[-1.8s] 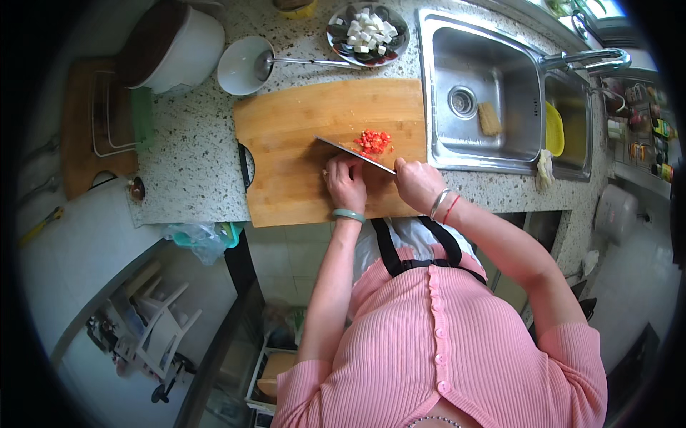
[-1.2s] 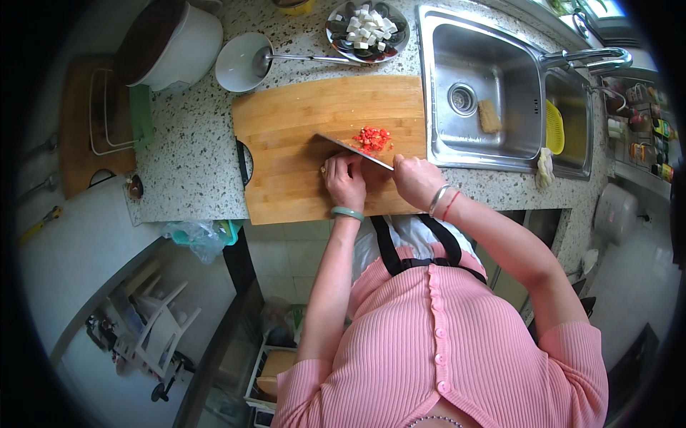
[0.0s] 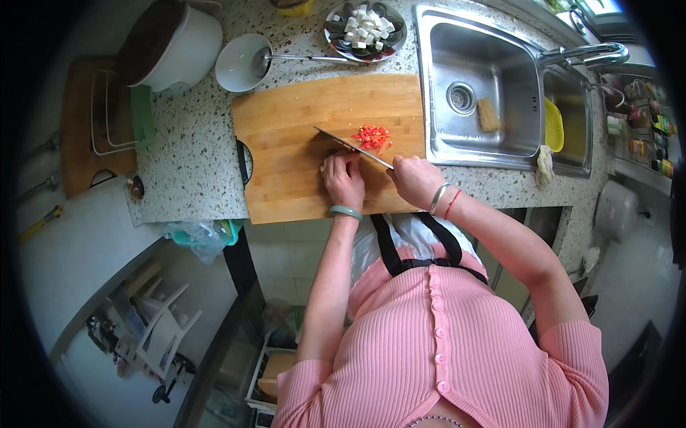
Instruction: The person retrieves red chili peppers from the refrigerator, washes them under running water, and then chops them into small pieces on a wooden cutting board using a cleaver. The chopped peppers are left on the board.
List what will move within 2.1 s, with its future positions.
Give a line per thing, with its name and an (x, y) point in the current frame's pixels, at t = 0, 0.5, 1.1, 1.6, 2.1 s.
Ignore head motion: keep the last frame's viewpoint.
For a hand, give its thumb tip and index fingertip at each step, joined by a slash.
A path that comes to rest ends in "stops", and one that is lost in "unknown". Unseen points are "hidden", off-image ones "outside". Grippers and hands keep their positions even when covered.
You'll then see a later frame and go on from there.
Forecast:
left hand: (354, 156)/(351, 159) (352, 158)/(350, 160) (353, 159)/(348, 161) (350, 160)/(346, 163) (340, 161)/(338, 157)

